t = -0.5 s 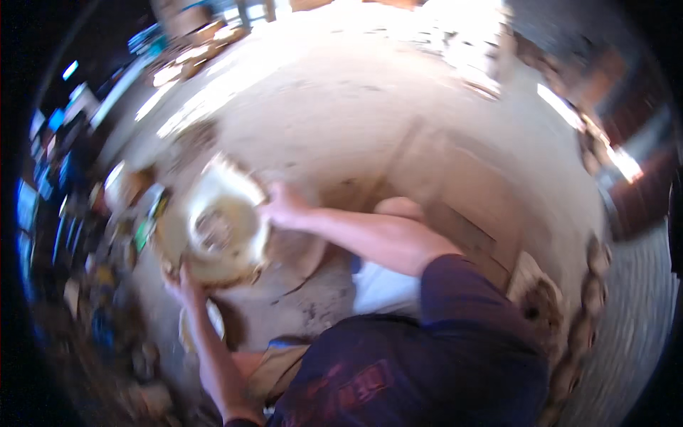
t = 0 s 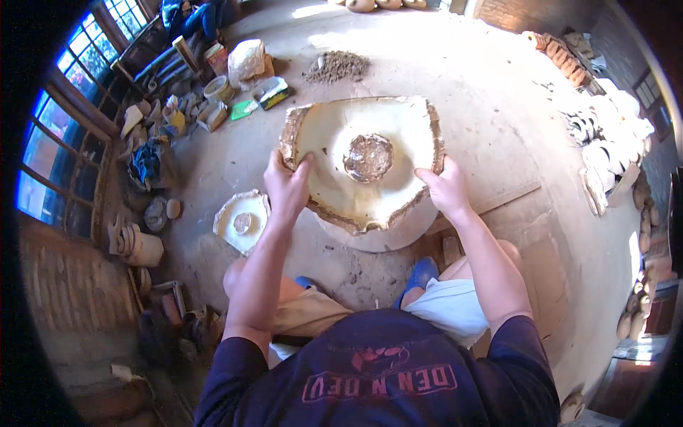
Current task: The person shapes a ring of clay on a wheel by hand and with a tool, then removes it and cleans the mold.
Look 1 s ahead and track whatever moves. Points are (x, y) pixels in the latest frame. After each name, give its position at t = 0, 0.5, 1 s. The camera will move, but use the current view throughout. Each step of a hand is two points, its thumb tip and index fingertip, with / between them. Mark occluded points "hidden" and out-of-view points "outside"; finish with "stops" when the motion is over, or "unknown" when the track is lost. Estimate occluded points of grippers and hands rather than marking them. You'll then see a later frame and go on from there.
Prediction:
large cream plaster ring mold: (366, 159) (374, 179) (367, 176)
small flat scraper tool: hidden (433, 204) (406, 198)
left hand: (310, 154)/(300, 147) (331, 182)/(321, 182) (264, 122)/(263, 123)
right hand: (423, 171)/(424, 162) (416, 183)/(418, 179) (392, 208)/(399, 194)

